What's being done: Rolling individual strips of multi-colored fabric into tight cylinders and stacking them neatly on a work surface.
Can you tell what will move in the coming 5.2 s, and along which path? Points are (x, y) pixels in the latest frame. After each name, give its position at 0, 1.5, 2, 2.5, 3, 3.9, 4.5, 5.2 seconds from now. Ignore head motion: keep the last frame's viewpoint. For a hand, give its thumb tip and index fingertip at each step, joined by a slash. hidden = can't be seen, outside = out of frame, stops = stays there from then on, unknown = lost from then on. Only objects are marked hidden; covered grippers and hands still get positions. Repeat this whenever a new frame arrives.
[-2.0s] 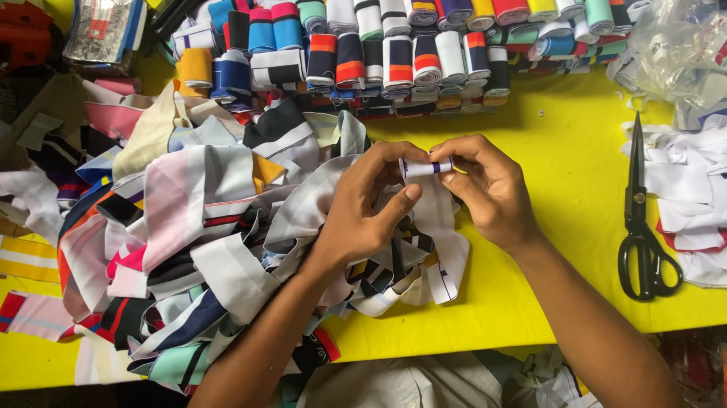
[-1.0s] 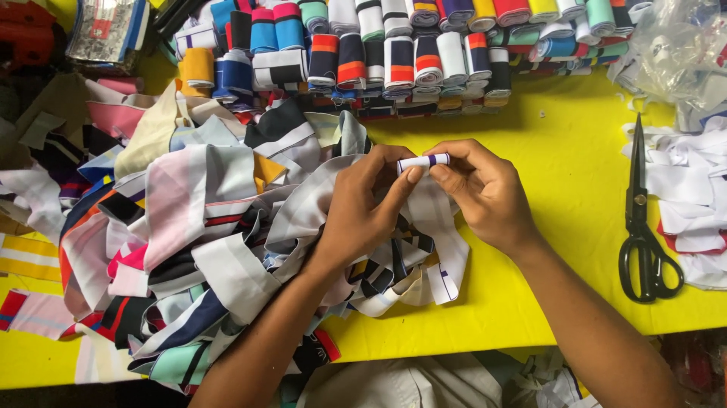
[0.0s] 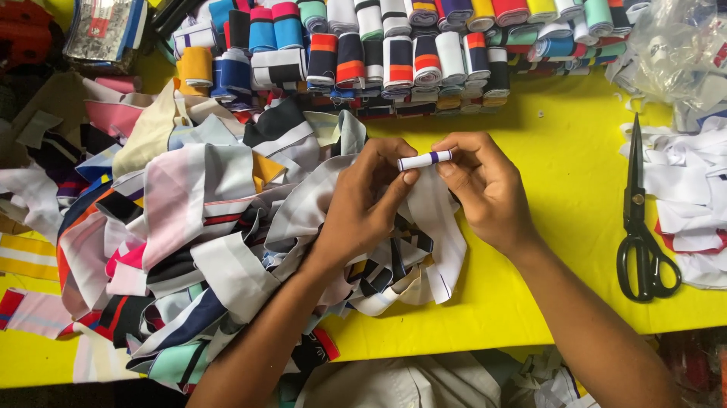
left hand: (409, 175)/(411, 154) (423, 183)/(423, 166) (413, 176)/(417, 156) (415, 183)/(422, 154) (416, 181)/(412, 147) (410, 168)/(416, 151) (411, 174)/(417, 150) (409, 180)/(411, 148)
right hand: (448, 161)/(440, 145) (446, 160)/(434, 156) (441, 169)/(433, 148) (449, 173)/(440, 156) (445, 168)/(439, 147) (440, 165)/(420, 130) (441, 172)/(434, 150) (450, 171)/(439, 163)

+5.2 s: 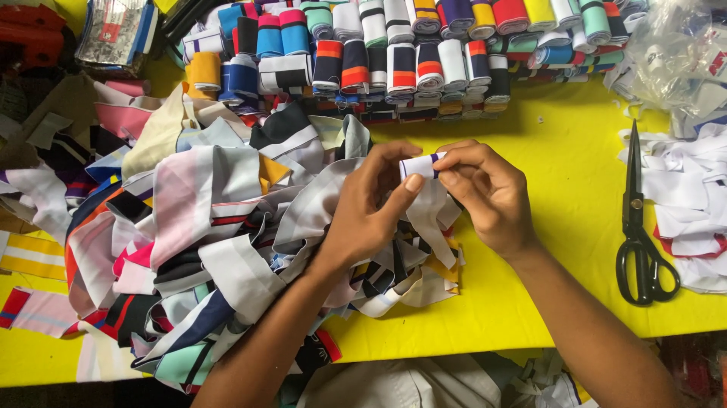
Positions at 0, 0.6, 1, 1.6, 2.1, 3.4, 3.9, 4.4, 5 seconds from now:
left hand: (412, 182)/(414, 151) (413, 175)/(417, 155) (418, 177)/(422, 156) (415, 175)/(424, 154) (416, 174)/(416, 148) (418, 181)/(419, 160) (413, 180)/(416, 159) (390, 167)/(416, 132) (418, 179)/(421, 160)
right hand: (452, 174)/(441, 166) (438, 168)/(424, 143) (447, 173)/(435, 156) (443, 176)/(437, 157) (441, 171)/(432, 147) (443, 176)/(429, 166) (447, 172)/(442, 154) (447, 176)/(450, 160) (443, 176)/(433, 163)

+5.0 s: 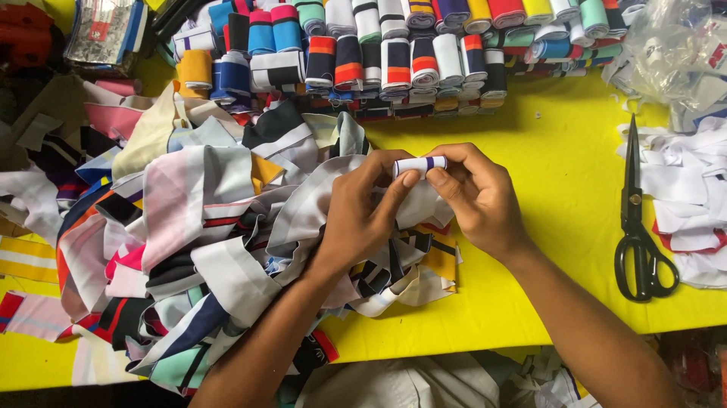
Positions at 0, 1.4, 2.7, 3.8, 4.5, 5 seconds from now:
left hand: (412, 178)/(415, 159) (413, 179)/(416, 162) (411, 177)/(418, 166) (412, 170)/(407, 141) (413, 172)/(414, 150) (417, 176)/(414, 150)
right hand: (439, 174)/(428, 160) (438, 171)/(429, 152) (438, 176)/(429, 159) (432, 171)/(424, 144) (433, 167)/(422, 144) (435, 169)/(429, 148)

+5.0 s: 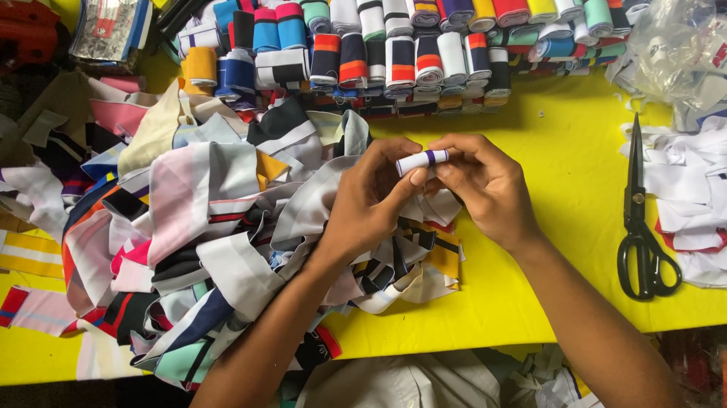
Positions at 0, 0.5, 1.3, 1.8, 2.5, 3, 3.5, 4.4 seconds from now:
white fabric strip with purple stripe: (421, 161) (425, 163) (427, 156) (511, 70) (497, 61) stops
white fabric strip with black edge: (310, 199) (310, 199) (310, 199) (310, 199) (310, 199) (310, 199) (334, 176) (419, 204)
left hand: (422, 174)/(419, 148) (426, 175)/(421, 149) (426, 174)/(423, 168) (487, 179)/(466, 162) (471, 148)/(492, 90) (499, 182)/(484, 159) (352, 247)/(368, 203) (406, 274)/(439, 290)
right hand: (439, 167)/(433, 146) (441, 163)/(445, 132) (438, 164)/(457, 139) (518, 69)/(523, 59) (509, 57)/(501, 46) (513, 64)/(505, 54) (390, 188)/(384, 154) (465, 163)/(462, 169)

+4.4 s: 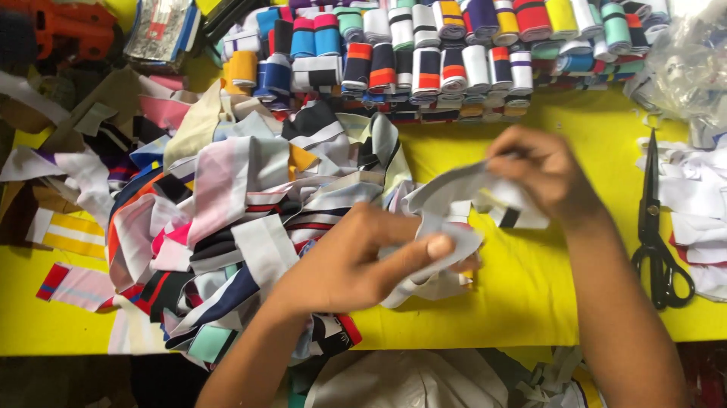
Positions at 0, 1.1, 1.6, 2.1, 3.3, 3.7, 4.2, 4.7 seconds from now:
white fabric strip with black edge: (460, 187) (464, 196) (518, 198) (491, 212) (479, 173) (470, 180) (459, 181) (457, 180)
left hand: (448, 248)/(473, 270) (413, 185)/(409, 160) (486, 283)/(494, 270) (490, 237)/(503, 202) (481, 204)/(472, 176) (469, 192)/(460, 160) (438, 167)/(457, 159) (445, 161)/(459, 163)
right hand: (493, 162)/(489, 168) (535, 216)/(507, 144) (541, 172)/(561, 122) (512, 209)/(512, 205) (486, 166)/(482, 132) (469, 175)/(477, 127) (466, 169)/(467, 154) (474, 161)/(459, 161)

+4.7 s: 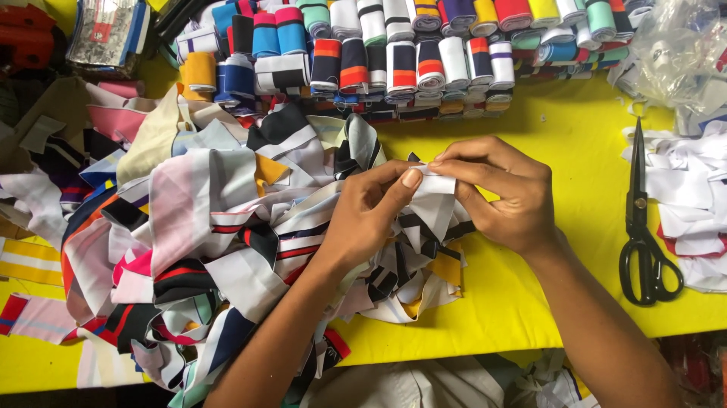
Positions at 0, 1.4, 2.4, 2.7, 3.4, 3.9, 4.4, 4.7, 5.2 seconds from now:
left hand: (417, 170)/(434, 170) (419, 171)/(423, 175) (412, 167)/(419, 164) (416, 175)/(420, 164) (399, 170)/(420, 161) (412, 172)/(416, 156) (419, 177)/(419, 153) (420, 173)/(420, 155) (424, 179)/(426, 169)
right hand: (449, 168)/(432, 170) (442, 171)/(428, 178) (441, 176)/(436, 168) (447, 175)/(446, 161) (451, 175)/(442, 174) (455, 175)/(445, 178) (438, 183)/(440, 173) (440, 173)/(435, 166) (441, 167)/(432, 164)

